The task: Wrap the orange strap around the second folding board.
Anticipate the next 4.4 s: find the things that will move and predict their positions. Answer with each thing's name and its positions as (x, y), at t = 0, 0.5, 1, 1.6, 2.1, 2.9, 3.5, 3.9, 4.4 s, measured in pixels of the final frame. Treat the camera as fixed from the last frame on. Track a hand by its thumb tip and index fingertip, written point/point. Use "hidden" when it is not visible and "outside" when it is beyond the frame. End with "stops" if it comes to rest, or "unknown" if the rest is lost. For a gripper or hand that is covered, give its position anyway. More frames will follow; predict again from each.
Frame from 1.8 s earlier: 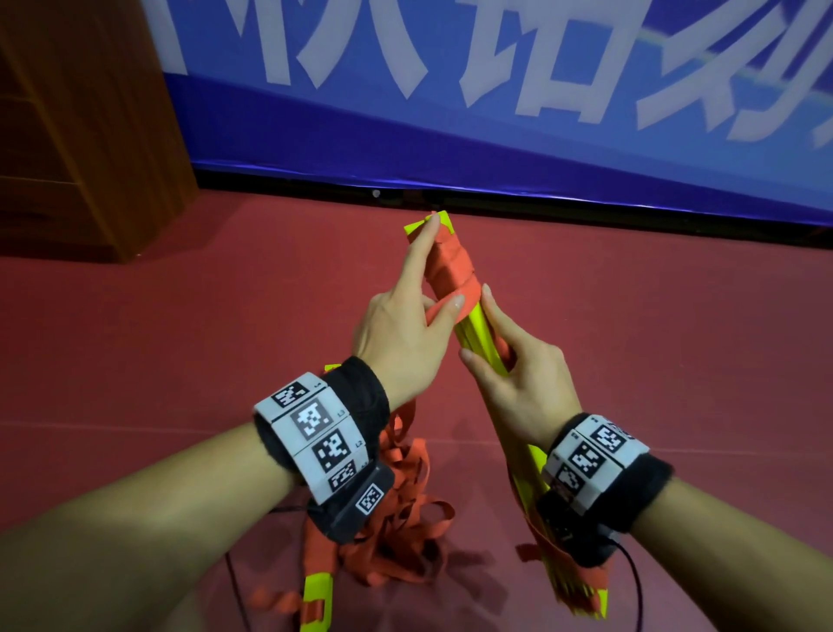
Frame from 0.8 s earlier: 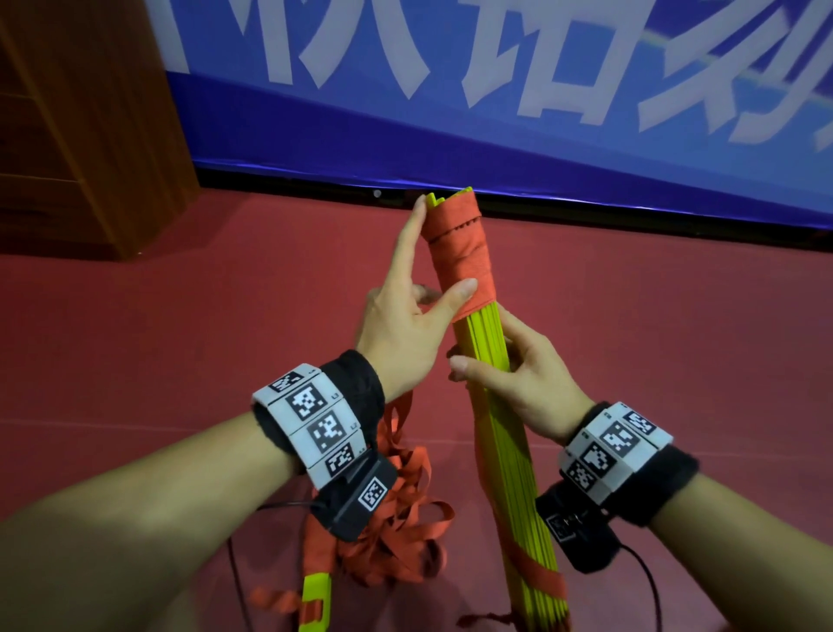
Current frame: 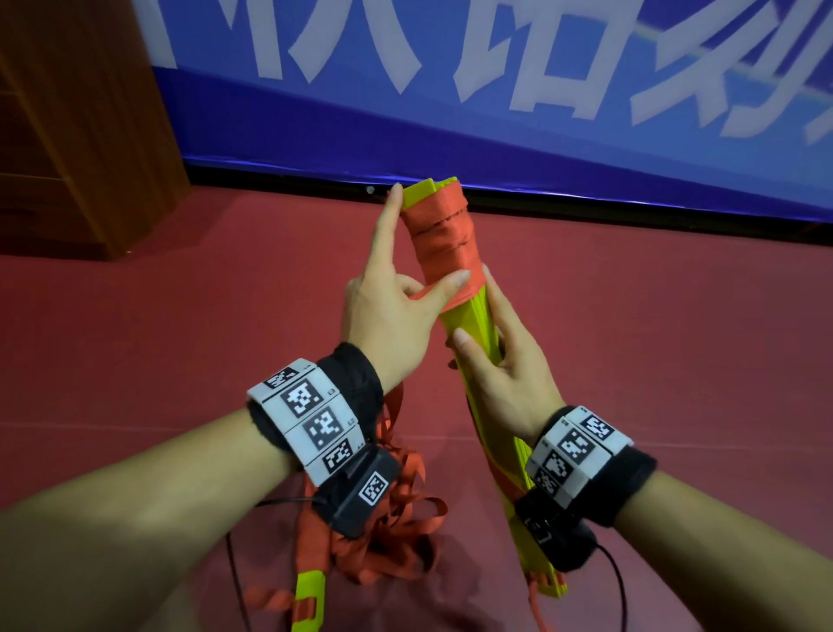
yellow folding board (bundle of slats): (484, 378) (487, 383) (488, 386) (483, 364) (481, 377) (485, 398) (488, 396) (504, 381) (501, 379)
left hand: (463, 271)/(392, 186) (455, 282)/(402, 186) (458, 288)/(412, 196) (462, 282)/(416, 185) (447, 289)/(421, 191) (458, 286)/(418, 221) (454, 281)/(419, 289) (457, 296)/(432, 283) (452, 280)/(427, 244)
right hand: (456, 333)/(481, 267) (470, 330)/(496, 260) (436, 361)/(481, 269) (455, 343)/(481, 286) (454, 339)/(475, 277) (446, 360)/(457, 288) (446, 365)/(474, 310) (467, 345)/(472, 282) (477, 337)/(488, 267)

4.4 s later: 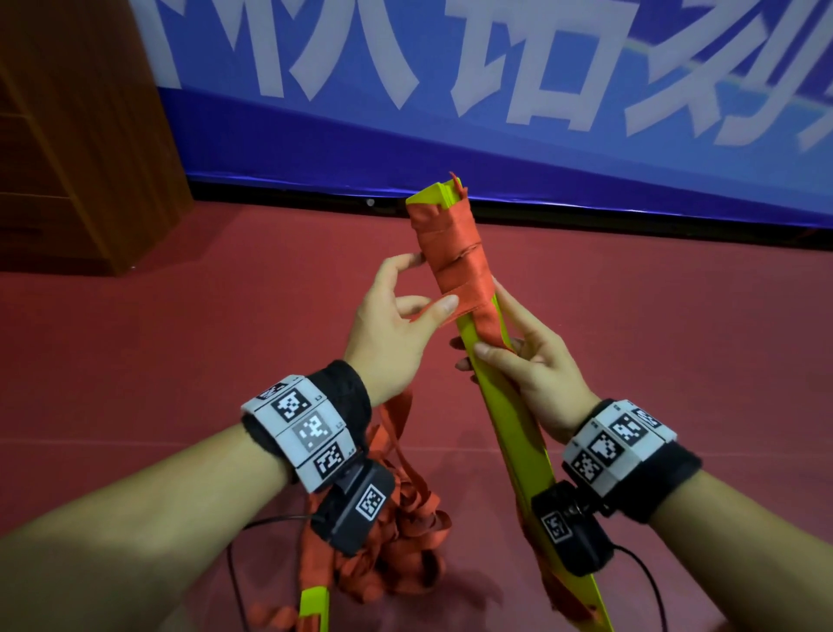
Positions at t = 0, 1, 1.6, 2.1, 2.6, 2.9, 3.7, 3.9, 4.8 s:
yellow folding board (bundle of slats): (501, 391) (474, 371) (478, 381) (483, 408) (473, 413) (473, 393) (482, 375) (490, 384) (489, 401)
long orange strap: (466, 287) (446, 292) (455, 295) (451, 303) (450, 303) (447, 297) (457, 291) (462, 292) (456, 303)
left hand: (451, 295)/(426, 260) (450, 294)/(421, 279) (452, 303)/(433, 263) (454, 307)/(435, 273) (460, 308)/(439, 285) (454, 298)/(429, 281) (452, 303)/(426, 251) (449, 302)/(426, 253) (450, 309)/(433, 284)
right hand: (477, 350)/(486, 281) (449, 363)/(472, 317) (456, 357)/(454, 306) (458, 369)/(450, 324) (435, 387)/(455, 336) (440, 369)/(483, 327) (474, 338)/(469, 311) (479, 335)/(470, 316) (437, 386)/(471, 329)

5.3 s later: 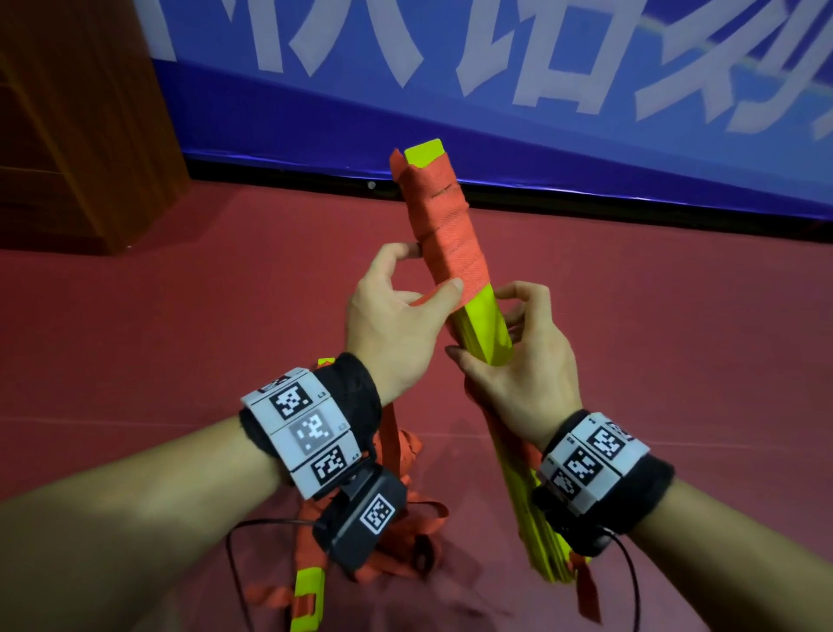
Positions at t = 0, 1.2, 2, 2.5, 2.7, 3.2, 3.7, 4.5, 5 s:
yellow folding board (bundle of slats): (489, 354) (488, 369) (482, 383) (480, 352) (487, 359) (478, 379) (471, 383) (471, 343) (494, 332)
long orange strap: (458, 274) (461, 277) (446, 288) (448, 280) (457, 279) (453, 279) (443, 280) (436, 277) (448, 271)
left hand: (455, 279)/(432, 255) (457, 285)/(428, 255) (459, 292)/(421, 282) (454, 296)/(412, 273) (462, 299)/(425, 268) (452, 288)/(428, 266) (452, 286)/(417, 269) (458, 301)/(406, 277) (452, 279)/(423, 260)
right hand: (448, 351)/(500, 296) (473, 336)/(494, 266) (445, 379)/(485, 281) (456, 352)/(479, 273) (465, 351)/(487, 273) (457, 348)/(469, 282) (433, 366)/(447, 290) (458, 345)/(468, 299) (472, 321)/(481, 270)

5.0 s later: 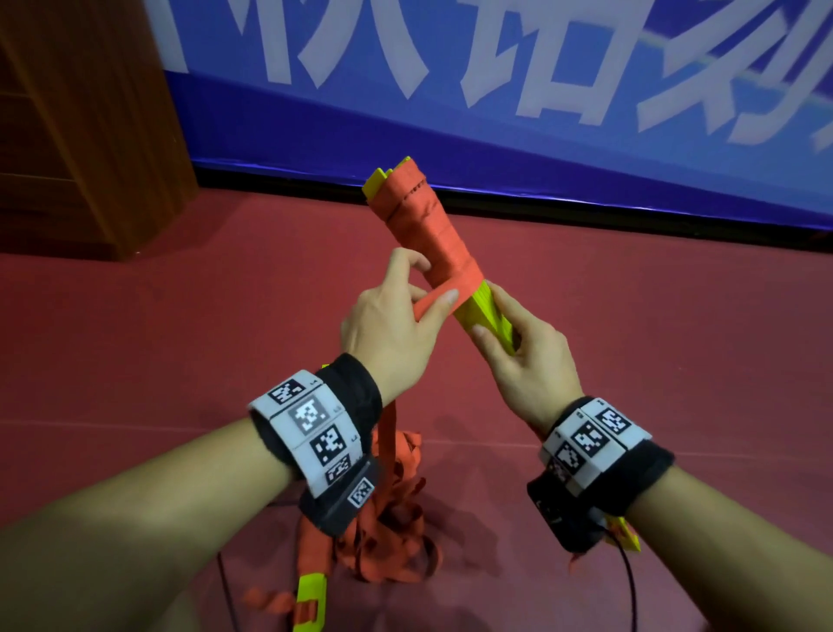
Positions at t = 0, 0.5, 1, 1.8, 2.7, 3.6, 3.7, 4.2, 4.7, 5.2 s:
yellow folding board (bundle of slats): (497, 339) (499, 365) (492, 356) (499, 348) (502, 361) (464, 359) (464, 351) (493, 368) (496, 368) (492, 353)
left hand: (456, 287)/(428, 269) (452, 284)/(420, 264) (465, 283)/(433, 252) (477, 309)/(432, 264) (451, 283)/(433, 265) (452, 287)/(415, 284) (458, 287)/(418, 283) (459, 290)/(431, 273) (447, 293)/(436, 276) (461, 292)/(432, 285)
right hand: (476, 328)/(485, 278) (482, 327)/(479, 286) (444, 352)/(473, 293) (477, 341)/(496, 286) (476, 335)/(482, 306) (454, 350)/(462, 344) (458, 346)/(462, 336) (479, 326)/(473, 327) (480, 324)/(466, 327) (459, 359)/(504, 313)

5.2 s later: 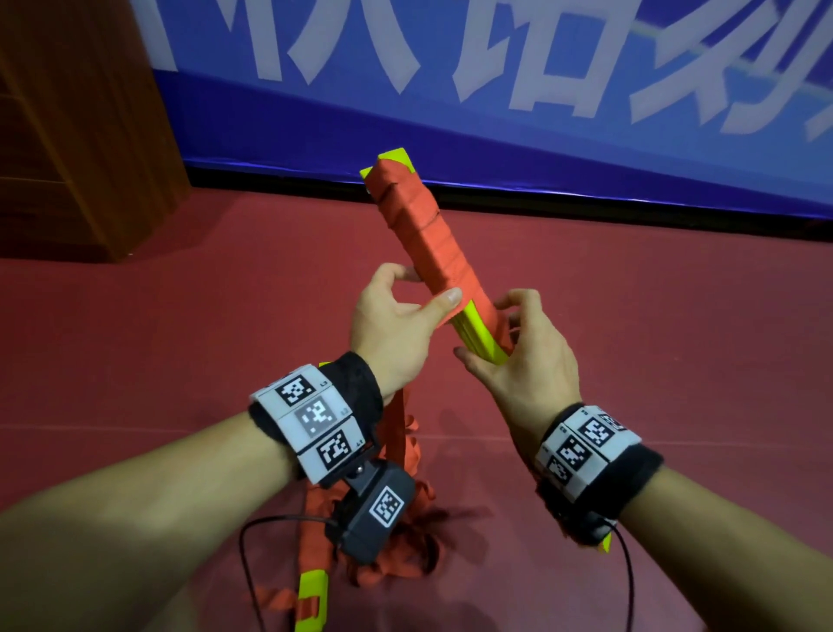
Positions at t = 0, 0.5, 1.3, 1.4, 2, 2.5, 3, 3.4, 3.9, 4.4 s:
yellow folding board (bundle of slats): (487, 347) (479, 325) (489, 342) (487, 340) (482, 347) (482, 337) (480, 328) (482, 339) (485, 357) (477, 364)
left hand: (454, 287)/(426, 280) (458, 287)/(426, 274) (448, 275)/(430, 252) (447, 272)/(437, 261) (455, 290)/(443, 281) (461, 286)/(435, 286) (464, 293)/(442, 278) (454, 289)/(442, 266) (449, 284)/(429, 260) (458, 287)/(436, 277)
right hand: (454, 354)/(498, 306) (467, 337)/(473, 287) (480, 315)/(479, 296) (480, 317)/(476, 297) (443, 355)/(471, 304) (453, 348)/(497, 312) (461, 331)/(476, 286) (470, 322)/(459, 302) (470, 325)/(455, 332) (447, 345)/(465, 314)

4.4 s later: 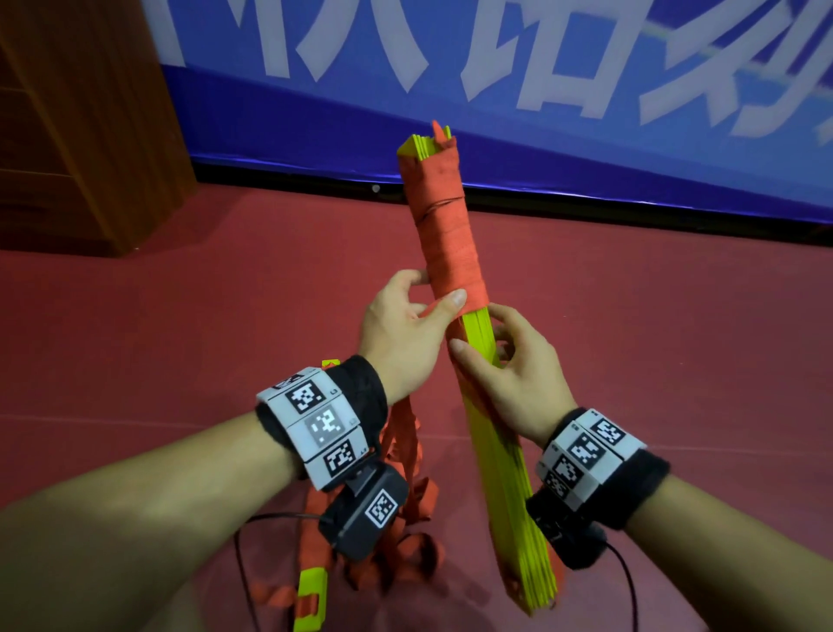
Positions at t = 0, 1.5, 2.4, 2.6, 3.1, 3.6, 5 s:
yellow folding board (bundle of slats): (482, 365) (496, 365) (479, 334) (480, 329) (501, 345) (492, 357) (484, 324)
left hand: (465, 287)/(442, 276) (463, 295)/(434, 290) (470, 294)/(422, 292) (471, 295)/(430, 285) (467, 285)/(445, 273) (458, 285)/(448, 276) (467, 279)/(447, 249)
right hand: (452, 345)/(471, 314) (485, 327)/(492, 288) (459, 356)/(490, 307) (464, 348)/(486, 278) (486, 325)/(499, 273) (483, 325)/(492, 275) (472, 327)/(482, 271)

